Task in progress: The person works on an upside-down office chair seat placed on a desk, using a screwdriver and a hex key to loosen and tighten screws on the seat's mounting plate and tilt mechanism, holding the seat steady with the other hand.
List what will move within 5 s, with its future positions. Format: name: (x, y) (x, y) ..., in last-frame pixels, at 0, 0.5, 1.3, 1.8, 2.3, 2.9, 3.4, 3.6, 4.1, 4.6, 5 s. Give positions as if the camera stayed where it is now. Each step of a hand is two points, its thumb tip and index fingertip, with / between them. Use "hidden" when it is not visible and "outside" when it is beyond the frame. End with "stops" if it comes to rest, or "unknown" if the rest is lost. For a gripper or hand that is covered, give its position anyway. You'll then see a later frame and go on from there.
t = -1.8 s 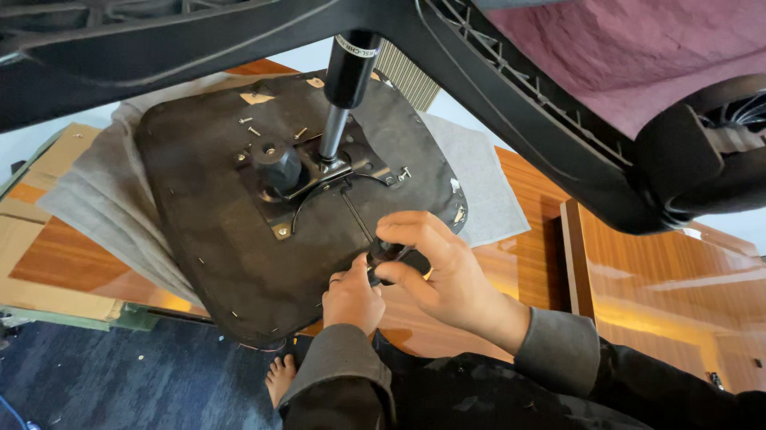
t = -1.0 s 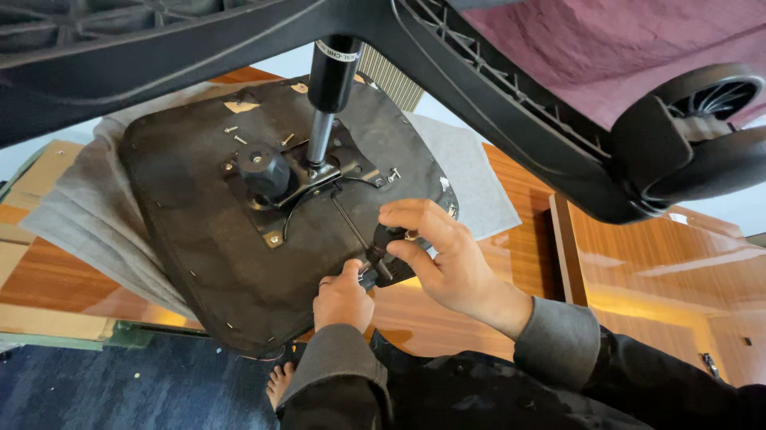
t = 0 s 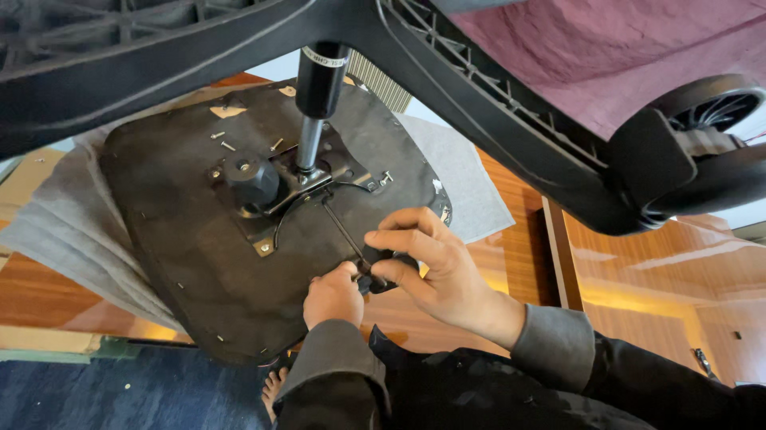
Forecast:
black-handled screwdriver: (375, 254) (365, 261) (362, 263) (364, 253) (361, 256) (368, 260) (374, 270) (372, 271) (381, 289) (405, 318) (406, 312)
left hand: (350, 283)/(354, 274) (356, 297)/(356, 272) (358, 302)/(350, 269) (356, 301)/(346, 266) (359, 305)/(344, 268) (351, 307)/(346, 268) (352, 311)/(345, 271) (355, 311)/(345, 270) (356, 318)/(356, 290) (357, 300)/(355, 295) (347, 306)/(345, 298)
right hand: (380, 271)/(372, 241) (372, 256)/(361, 241) (374, 265)/(364, 250) (374, 252)/(368, 227) (373, 260)/(366, 238) (388, 260)/(374, 246) (391, 273)/(380, 253) (388, 278)/(377, 252) (394, 293)/(386, 267) (419, 316)/(417, 292) (433, 285)/(430, 288)

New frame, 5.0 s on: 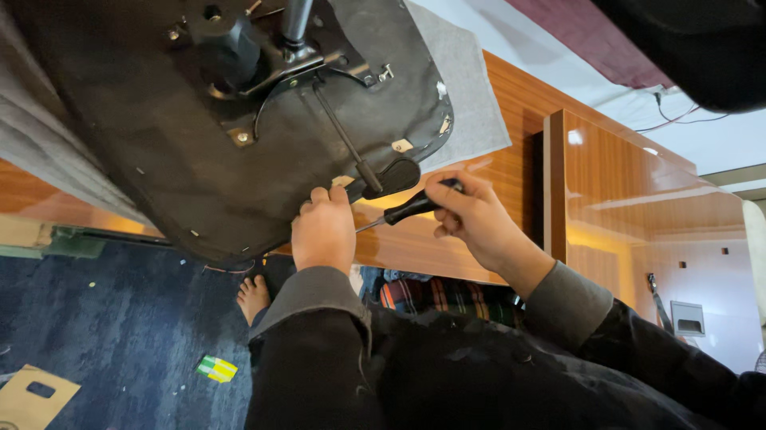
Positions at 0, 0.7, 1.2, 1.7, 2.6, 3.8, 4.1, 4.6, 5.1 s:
black office chair: (257, 93) (241, 92) (241, 92) (229, 90) (210, 95) (266, 111) (263, 124) (282, 93) (292, 48)
black-handled screwdriver: (403, 211) (379, 203) (383, 207) (355, 203) (401, 163) (438, 118) (441, 140) (446, 177) (434, 178)
silver screw: hidden (307, 144) (315, 128) (387, 53) stops
left hand: (338, 206)/(335, 198) (307, 150)/(300, 155) (315, 138)/(310, 136) (209, 185)/(190, 175) (185, 208)/(112, 237) (289, 220)/(250, 257) (328, 224)/(298, 257) (270, 206)/(225, 221) (192, 141)/(144, 133)
right hand: (434, 186)/(430, 189) (428, 188)/(416, 206) (425, 200)/(413, 218) (383, 258)/(367, 246) (371, 199)/(386, 191) (427, 159)/(441, 143) (440, 148)/(448, 142) (424, 169)/(433, 178) (408, 198)/(413, 199)

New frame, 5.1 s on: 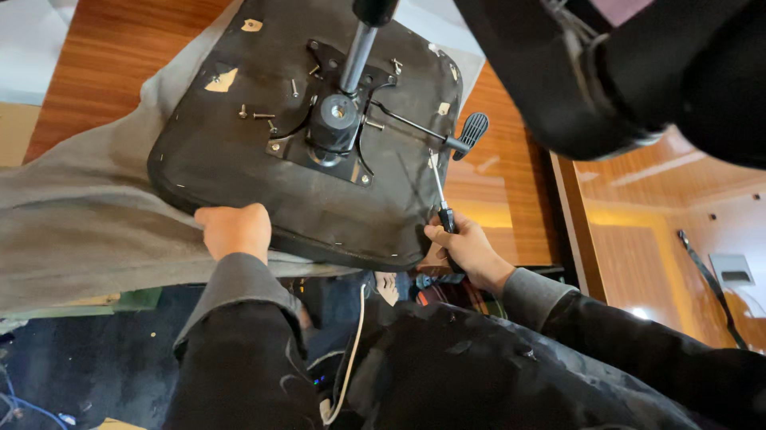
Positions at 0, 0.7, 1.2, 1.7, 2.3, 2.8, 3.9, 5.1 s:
black office chair: (314, 131) (306, 115) (308, 113) (309, 107) (322, 109) (340, 122) (375, 126) (375, 126)
black-handled screwdriver: (444, 208) (425, 235) (430, 232) (449, 221) (468, 207) (491, 183) (502, 172) (601, 121)
left hand: (250, 218)/(214, 218) (193, 178)/(139, 167) (211, 191)/(145, 198) (218, 209)/(157, 214) (239, 211)/(196, 226) (289, 252)/(241, 281) (461, 192)/(456, 157) (488, 156)/(490, 153)
right hand: (426, 229)/(430, 228) (407, 275)/(422, 247) (416, 268)/(426, 241) (437, 251)/(441, 228) (456, 239)/(464, 226) (490, 217)/(501, 207) (513, 192)/(510, 169) (617, 143)/(608, 62)

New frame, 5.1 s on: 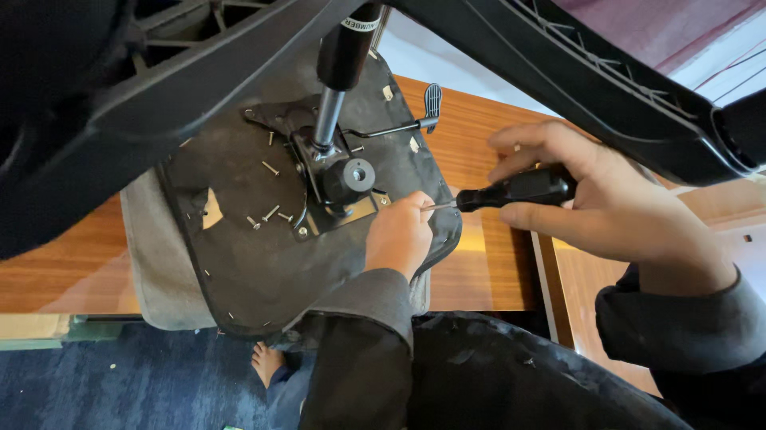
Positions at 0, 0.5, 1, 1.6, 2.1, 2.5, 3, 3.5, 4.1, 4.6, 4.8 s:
black office chair: (305, 185) (305, 185) (305, 185) (328, 187) stops
black-handled screwdriver: (497, 195) (509, 195) (487, 177) (444, 176) (443, 181) (440, 182) (438, 180) (433, 164) (428, 152) (425, 170) (422, 160)
left hand: (427, 208)/(431, 204) (439, 209)/(439, 206) (421, 218)/(403, 194) (406, 239)/(397, 227) (405, 250)/(399, 236) (403, 249)/(398, 237) (408, 247)/(399, 235) (430, 178)/(415, 160) (423, 171)/(414, 158) (420, 184)/(406, 174) (424, 181)/(405, 166)
right hand: (510, 216)/(501, 144) (535, 231)/(519, 147) (506, 189)/(501, 153) (456, 182)/(459, 161) (455, 185)/(456, 161) (453, 182)/(452, 161) (451, 183)/(445, 164) (438, 184)/(423, 164) (430, 161)/(429, 148) (437, 183)/(424, 170) (431, 177)/(419, 153)

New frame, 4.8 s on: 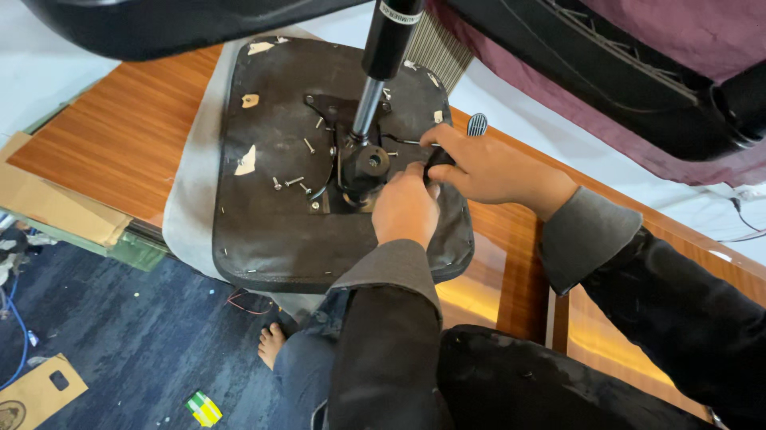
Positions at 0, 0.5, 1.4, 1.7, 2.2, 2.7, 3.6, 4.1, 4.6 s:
black office chair: (337, 167) (337, 167) (337, 167) (337, 167) (337, 167) (337, 167) (313, 156) (275, 141) (268, 135)
black-handled screwdriver: (436, 160) (434, 158) (435, 156) (431, 157) (432, 151) (460, 170) (453, 189) (412, 160) (386, 145)
left hand: (435, 185)/(422, 167) (435, 175)/(423, 168) (426, 177)/(418, 164) (432, 174)/(421, 162) (426, 178)/(415, 162) (321, 207)/(314, 204) (242, 234)/(190, 242) (214, 232)/(157, 246) (206, 220)/(175, 205)
right hand: (436, 173)/(432, 149) (435, 169)/(427, 156) (432, 169)/(427, 144) (428, 164)/(426, 149) (423, 156)/(430, 148) (499, 183)/(502, 169) (464, 209)/(458, 205) (424, 182)/(421, 179) (403, 162)/(406, 150)

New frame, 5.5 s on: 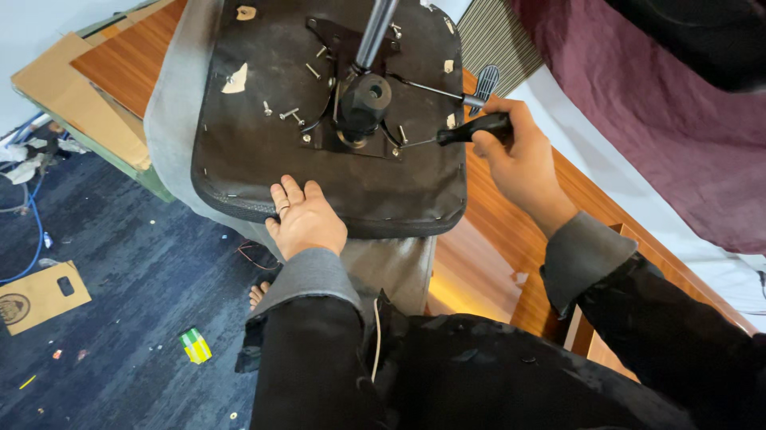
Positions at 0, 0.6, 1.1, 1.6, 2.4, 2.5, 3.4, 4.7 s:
black-handled screwdriver: (455, 135) (444, 131) (448, 130) (445, 131) (445, 129) (446, 121) (434, 110) (433, 107)
left hand: (323, 217)/(310, 185) (386, 173)/(380, 158) (407, 170)/(398, 151) (413, 166)/(400, 137) (419, 163)/(413, 135) (431, 143)/(430, 113) (432, 124)/(421, 109) (423, 125)/(417, 115)
right hand: (479, 135)/(488, 111) (463, 132)/(470, 103) (466, 134)/(471, 105) (462, 136)/(468, 108) (463, 138)/(463, 108) (457, 133)/(455, 98) (434, 112)/(431, 91) (428, 110)/(420, 91)

